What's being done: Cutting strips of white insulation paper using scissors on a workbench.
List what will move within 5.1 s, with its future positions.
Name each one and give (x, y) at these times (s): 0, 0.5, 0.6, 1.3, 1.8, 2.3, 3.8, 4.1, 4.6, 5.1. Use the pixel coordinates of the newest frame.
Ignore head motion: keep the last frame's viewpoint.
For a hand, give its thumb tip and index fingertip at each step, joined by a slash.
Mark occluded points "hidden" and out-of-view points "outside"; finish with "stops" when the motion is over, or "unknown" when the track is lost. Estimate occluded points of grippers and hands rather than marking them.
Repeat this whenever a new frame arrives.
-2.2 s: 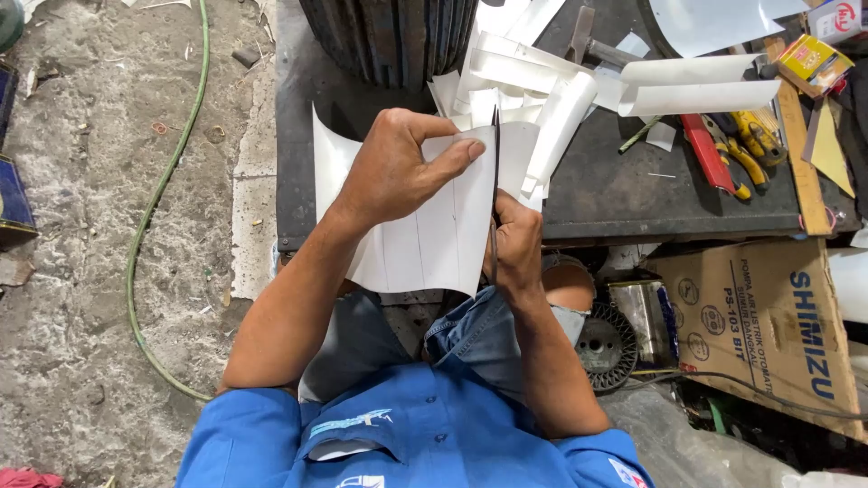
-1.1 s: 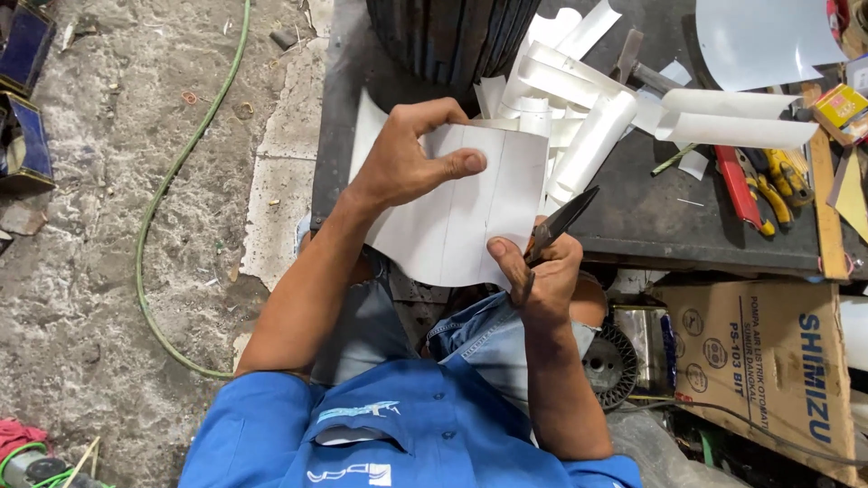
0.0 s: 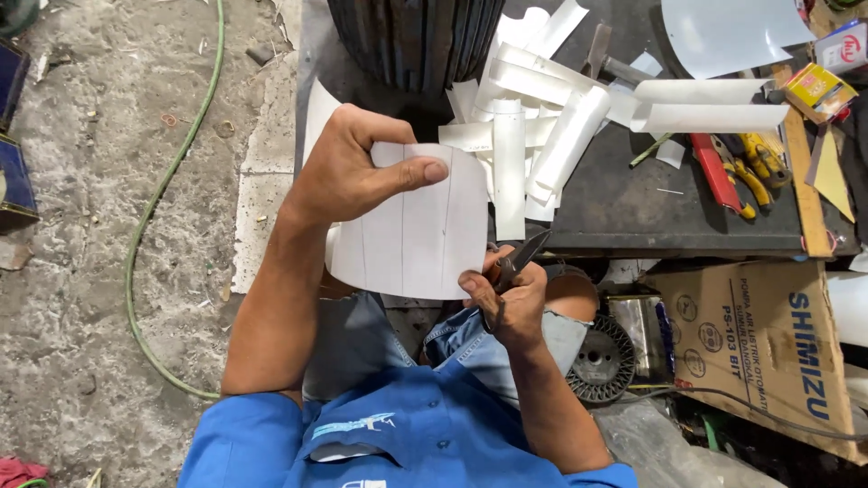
white insulation paper sheet with ruled lines: (407, 220) (375, 169) (383, 169) (404, 184) (401, 186) (400, 186) (404, 191) (408, 193) (413, 199) (417, 207)
large dark metal scissors: (510, 268) (465, 294) (461, 295) (479, 275) (474, 275) (473, 277) (478, 273) (481, 273) (485, 269) (489, 265)
left hand: (439, 164)/(412, 180) (432, 74)/(366, 116) (443, 71)/(373, 115) (473, 92)/(404, 128) (469, 91)/(399, 128) (467, 93)/(398, 128) (475, 106)/(424, 143) (480, 110)/(429, 147) (487, 121)/(436, 156) (495, 130)/(426, 160)
right hand: (460, 274)/(469, 279) (438, 313)/(459, 316) (430, 315)/(463, 318) (457, 288)/(464, 300) (452, 291)/(462, 308) (448, 291)/(463, 307) (456, 280)/(481, 307) (458, 277)/(486, 306) (462, 273)/(488, 302) (465, 268)/(485, 298)

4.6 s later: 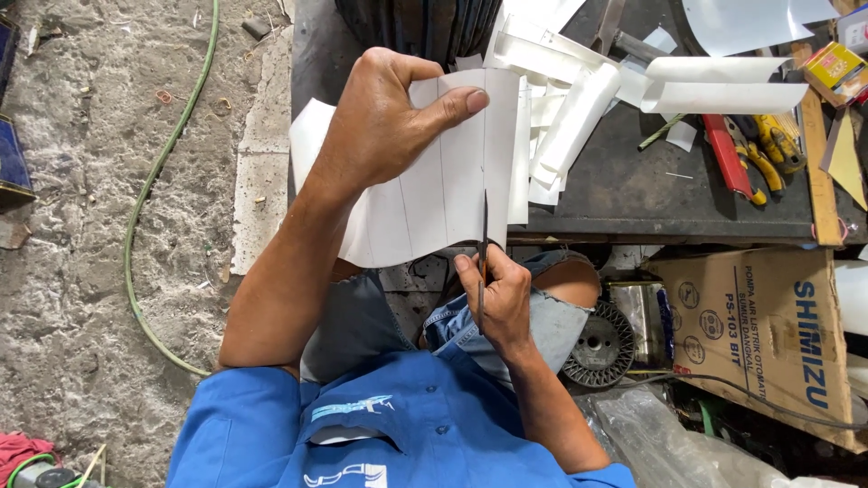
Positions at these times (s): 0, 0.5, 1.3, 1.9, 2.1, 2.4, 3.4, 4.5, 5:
white insulation paper sheet with ruled lines: (410, 179) (414, 187) (417, 200) (405, 185) (396, 181) (400, 181) (424, 209) (424, 203) (424, 202)
large dark metal scissors: (484, 253) (488, 249) (495, 241) (493, 241) (491, 243) (493, 240) (504, 238) (502, 228) (503, 223)
left hand: (489, 96)/(435, 133) (497, 106)/(424, 138) (510, 132)/(437, 153) (496, 123)/(422, 147) (492, 124)/(431, 150) (500, 123)/(423, 146) (482, 127)/(488, 154) (485, 128)/(479, 147) (488, 129)/(483, 146)
right hand: (461, 257)/(487, 287) (464, 252)/(484, 283) (472, 246)/(494, 272) (471, 255)/(471, 273) (479, 257)/(461, 266) (484, 252)/(467, 258) (496, 260)/(470, 266) (480, 234)/(480, 265) (482, 230)/(483, 263)

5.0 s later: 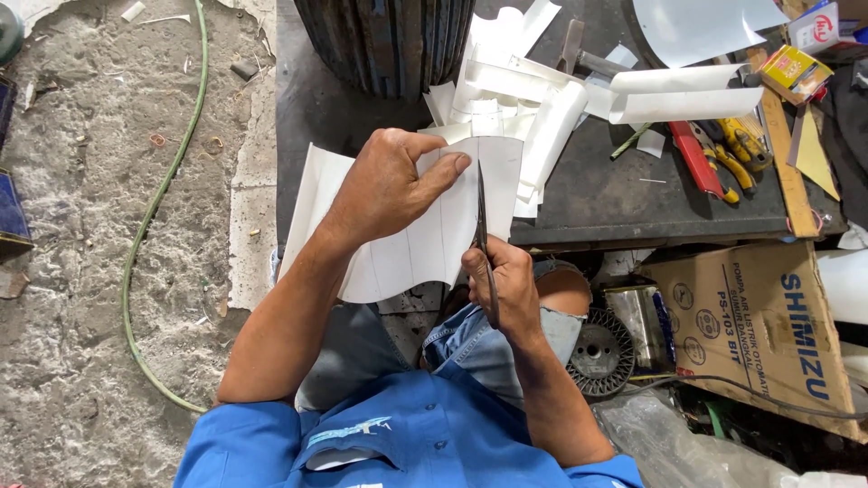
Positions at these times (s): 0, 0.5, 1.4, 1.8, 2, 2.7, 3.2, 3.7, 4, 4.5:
white insulation paper sheet with ruled lines: (404, 224) (403, 223) (396, 217) (393, 203) (391, 200) (387, 199) (386, 210) (337, 196) (326, 177) (327, 165)
large dark metal scissors: (483, 239) (480, 230) (478, 208) (476, 182) (474, 178) (482, 177) (485, 216) (490, 249) (460, 291) (446, 298)
left hand: (458, 151)/(456, 167) (451, 151)/(453, 165) (457, 148)/(449, 177) (458, 130)/(425, 159) (457, 126)/(438, 157) (453, 119)/(438, 137) (410, 151)/(399, 161) (404, 125)/(388, 136) (388, 77)/(347, 116) (397, 71)/(357, 95)
right hand: (462, 246)/(467, 278) (459, 240)/(466, 274) (457, 212)/(461, 255) (460, 190)/(465, 231) (457, 187)/(468, 225) (444, 213)/(471, 224) (436, 243)/(484, 259) (453, 267)/(457, 272) (432, 305)/(449, 305) (420, 318)/(444, 316)

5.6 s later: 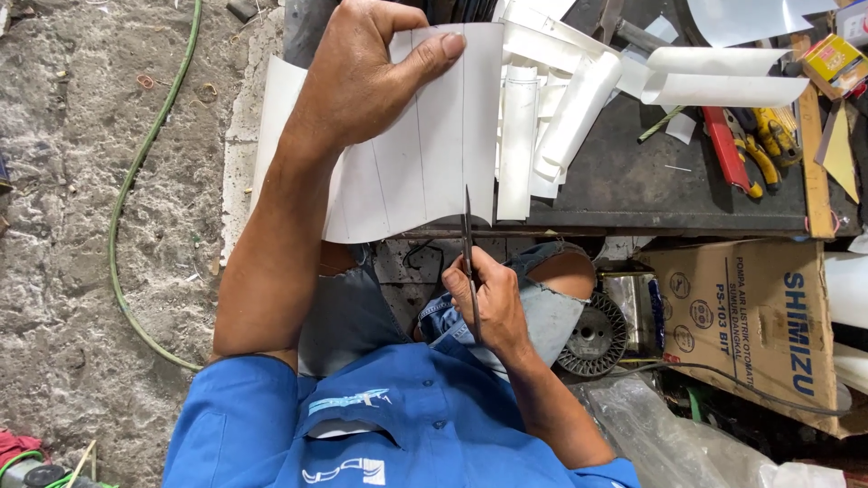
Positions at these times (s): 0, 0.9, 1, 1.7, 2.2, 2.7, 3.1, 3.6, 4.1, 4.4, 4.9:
white insulation paper sheet with ruled lines: (387, 146) (387, 148) (386, 148) (384, 149) (392, 159) (384, 158) (394, 161) (399, 166) (405, 174) stops
left hand: (463, 36)/(428, 79) (465, 36)/(405, 77) (465, 38)/(407, 80) (463, 42)/(394, 81) (477, 57)/(399, 88) (467, 58)/(398, 94) (461, 62)/(395, 93) (467, 67)/(401, 100) (474, 78)/(408, 107) (478, 81)/(415, 113) (474, 84)/(419, 117)
right hand: (444, 268)/(453, 284) (445, 262)/(457, 281) (445, 262)/(459, 282) (445, 259)/(477, 288) (451, 252)/(479, 283) (451, 254)/(485, 285) (452, 254)/(487, 284) (452, 255)/(483, 285) (454, 253)/(481, 284) (454, 253)/(485, 282) (454, 266)/(460, 283)

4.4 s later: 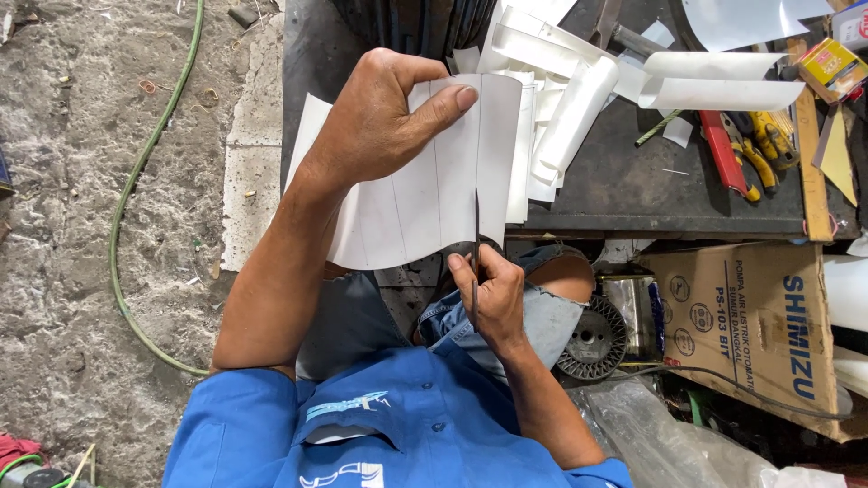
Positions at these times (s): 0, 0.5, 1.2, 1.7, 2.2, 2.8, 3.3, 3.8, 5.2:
white insulation paper sheet with ruled lines: (404, 182) (406, 185) (406, 188) (412, 196) (412, 200) (414, 200) (409, 185) (425, 208) (426, 205)
large dark metal scissors: (476, 252) (477, 259) (479, 251) (482, 249) (484, 245) (485, 243) (489, 243) (503, 246) (502, 220)
left hand: (475, 88)/(413, 119) (471, 91)/(417, 123) (479, 97)/(414, 127) (488, 114)/(425, 142) (491, 123)/(434, 152) (493, 123)/(443, 153) (494, 124)/(449, 149) (483, 126)/(475, 153) (496, 128)/(486, 146)
right hand: (453, 257)/(484, 286) (453, 270)/(459, 287) (454, 257)/(473, 285) (455, 254)/(476, 284) (459, 255)/(479, 283) (456, 251)/(481, 277) (470, 257)/(457, 273) (464, 263)/(473, 262) (477, 227)/(480, 247)

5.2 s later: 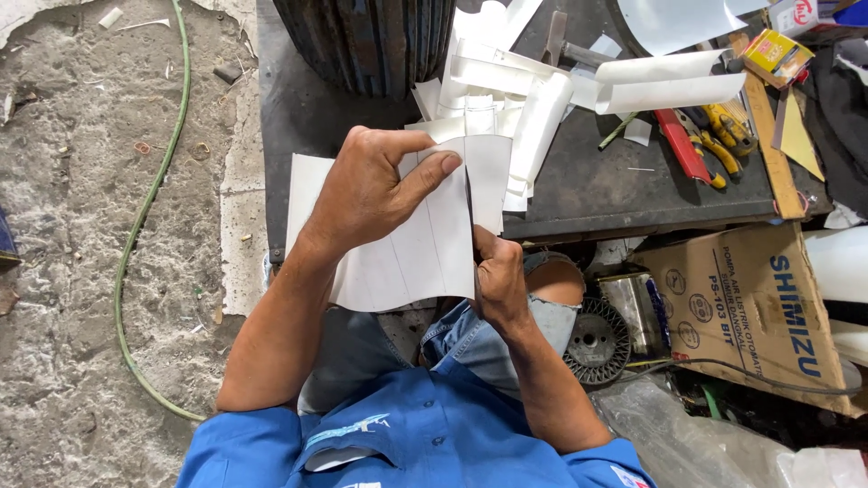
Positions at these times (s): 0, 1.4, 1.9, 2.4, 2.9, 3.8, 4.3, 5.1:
white insulation paper sheet with ruled lines: (396, 228) (389, 227) (387, 222) (375, 218) (382, 221) (346, 173) (367, 188) (366, 189)
large dark metal scissors: (473, 233) (467, 210) (472, 192) (460, 199) (473, 232) (442, 293) (452, 276) (450, 279)
left hand: (450, 150)/(445, 167) (443, 148)/(441, 166) (449, 136)/(448, 154) (439, 141)/(434, 154) (411, 164)/(399, 172) (401, 79)/(350, 128) (418, 89)/(369, 135) (416, 89)/(364, 134)
right hand: (449, 242)/(457, 261) (443, 214)/(454, 242) (448, 191)/(461, 229) (442, 230)/(452, 231) (436, 251)/(445, 244) (416, 305)/(435, 302) (431, 294)/(442, 311) (426, 299)/(450, 312)

